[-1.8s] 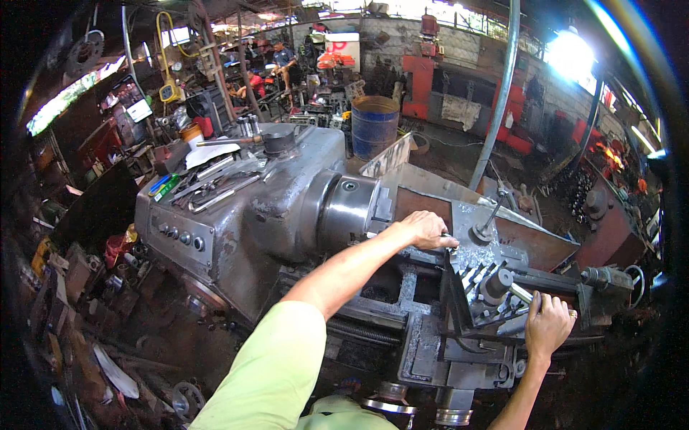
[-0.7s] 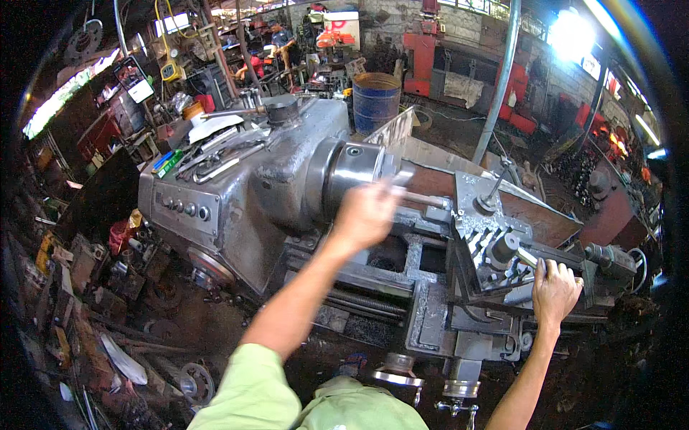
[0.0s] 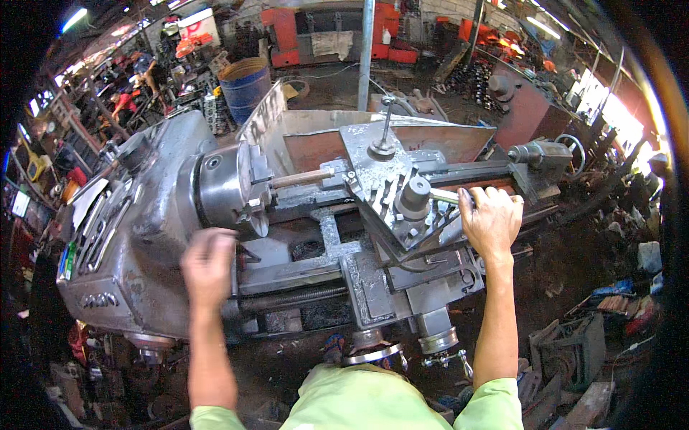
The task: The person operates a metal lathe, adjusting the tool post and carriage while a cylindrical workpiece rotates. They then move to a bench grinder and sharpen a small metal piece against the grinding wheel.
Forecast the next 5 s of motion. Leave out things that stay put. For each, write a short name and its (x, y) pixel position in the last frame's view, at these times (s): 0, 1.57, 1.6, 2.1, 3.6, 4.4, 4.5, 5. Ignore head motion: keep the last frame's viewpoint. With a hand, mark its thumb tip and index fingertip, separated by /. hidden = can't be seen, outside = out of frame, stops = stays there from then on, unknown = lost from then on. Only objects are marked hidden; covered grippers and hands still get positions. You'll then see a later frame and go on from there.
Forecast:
small metal tool bit: hidden (339, 206) (339, 206) (299, 303) (118, 371) (98, 320) (100, 316) (133, 273)
left hand: (222, 244)/(225, 242) (347, 200)/(348, 202) (349, 206)/(345, 209) (297, 313)/(300, 305) (120, 375)/(124, 372) (108, 358)/(107, 353) (102, 353)/(101, 347) (97, 306)/(99, 301)
right hand: (463, 193)/(476, 198) (467, 195)/(479, 201) (467, 193)/(480, 200) (480, 183)/(490, 176) (116, 374)/(114, 369) (96, 319)/(99, 318) (98, 314)/(100, 313) (130, 273)/(134, 272)

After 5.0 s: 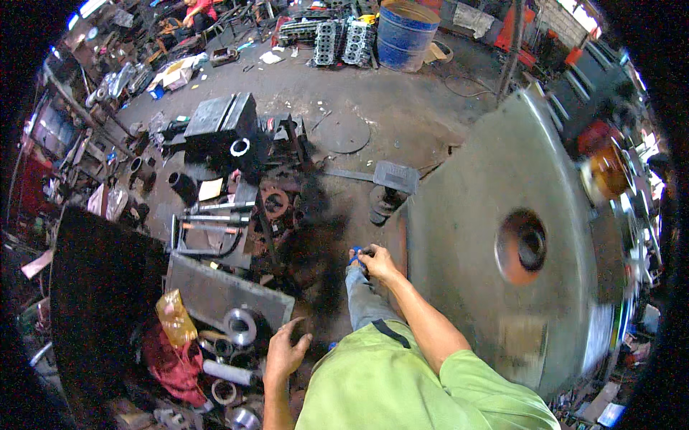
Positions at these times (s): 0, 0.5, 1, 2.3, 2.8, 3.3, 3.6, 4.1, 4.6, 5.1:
small metal tool bit: (364, 254) (376, 156) hidden hidden (218, 10) (183, 24) (169, 36) (143, 55) (126, 70) (112, 84)
left hand: (309, 337)/(301, 321) (306, 190)/(298, 181) (319, 95)/(316, 93) (261, 87)/(257, 96) (229, 72)/(230, 76) (212, 83)/(214, 84) (162, 80)/(162, 86) (144, 52)/(146, 54) (126, 70)/(127, 72) (107, 101)/(109, 102)
right hand: (359, 255)/(362, 252) (374, 155)/(379, 157) (411, 187)/(417, 191) (291, 29)/(293, 32) (218, 9)/(215, 12) (184, 24)/(181, 27) (170, 35)/(167, 37) (145, 52)/(142, 55) (127, 68)/(126, 71) (111, 84)/(112, 85)

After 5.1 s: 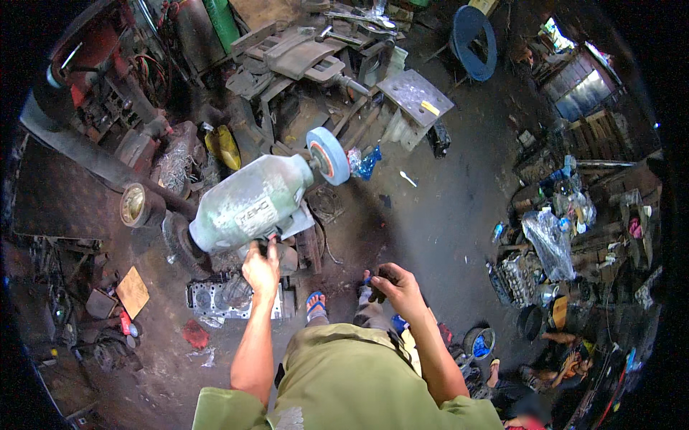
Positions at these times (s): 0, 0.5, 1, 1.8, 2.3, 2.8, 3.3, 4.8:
small metal tool bit: (372, 282) (356, 208) (345, 215) (365, 230) (342, 239) (339, 241) (338, 213) (325, 219)
left hand: (272, 240)/(261, 247) (273, 249)/(268, 255) (339, 234)/(330, 227) (282, 258)/(273, 264) (319, 256)/(316, 255) (341, 250)/(332, 238) (336, 225)/(329, 219) (332, 231)/(319, 224)
right hand: (374, 280)/(375, 275) (358, 212)/(354, 210) (348, 216)/(346, 214) (365, 228)/(364, 226) (344, 232)/(343, 229) (345, 231)/(344, 230) (344, 210)/(338, 208) (334, 215)/(332, 218)

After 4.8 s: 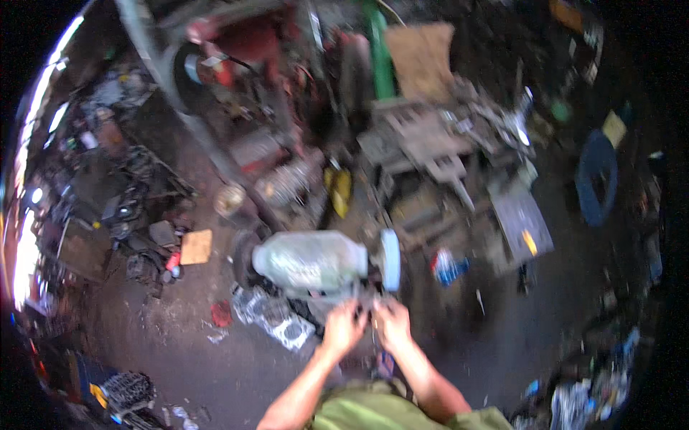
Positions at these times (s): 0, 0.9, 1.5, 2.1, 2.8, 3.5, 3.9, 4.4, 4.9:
small metal tool bit: (366, 302) hidden hidden hidden hidden hidden hidden (107, 186) (117, 163)
left hand: (364, 315)/(359, 303) (208, 403)/(205, 402) outside (177, 404)/(182, 408) (112, 337)/(114, 339) (93, 284)/(94, 285) (92, 230)/(94, 230) (107, 189)/(108, 186) (117, 165)/(120, 163)
right hand: (375, 303)/(373, 304) (242, 366)/(243, 360) (232, 334)/(238, 333) (154, 319)/(158, 318) (136, 286)/(141, 287) (120, 264)/(123, 265) (108, 229)/(111, 229) (106, 185)/(108, 182) (115, 161)/(119, 159)

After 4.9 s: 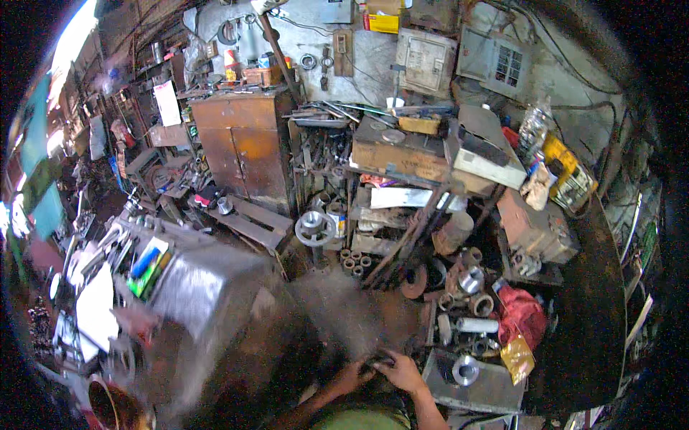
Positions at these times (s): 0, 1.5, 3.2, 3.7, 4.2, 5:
small metal tool bit: (372, 362) (279, 242) hidden (414, 256) (429, 301) outside
long steel wrench: hidden (309, 152) hidden (410, 268) (359, 383) outside
left hand: (373, 374)/(371, 356) (282, 241)/(284, 240) unknown
right hand: (377, 366)/(383, 351) (316, 153)/(317, 151) (365, 295)/(367, 300) (406, 279)/(415, 277) (348, 366)/(346, 367) outside

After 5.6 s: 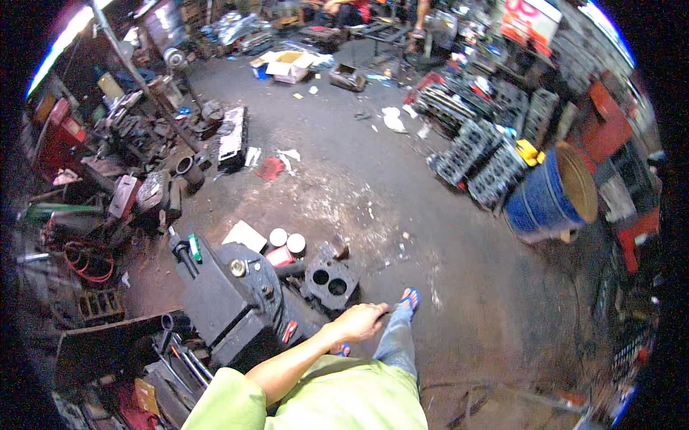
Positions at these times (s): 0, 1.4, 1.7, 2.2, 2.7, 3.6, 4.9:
small metal tool bit: hidden (317, 89) (278, 80) (226, 63) hidden hidden hidden
long steel wrench: hidden hidden (364, 74) (322, 72) (271, 58) (195, 49) (179, 61)
left hand: (380, 322)/(385, 307) (321, 87)/(317, 90) (284, 75)/(281, 80) (229, 61)/(227, 65) (186, 77)/(184, 81) (184, 61)/(184, 68) (167, 68)/(168, 69)
right hand: (405, 409)/(408, 410) (402, 139)/(405, 142) (368, 76)/(371, 78) (328, 72)/(329, 72) (296, 50)/(298, 51) (201, 44)/(202, 46) (185, 57)/(180, 61)

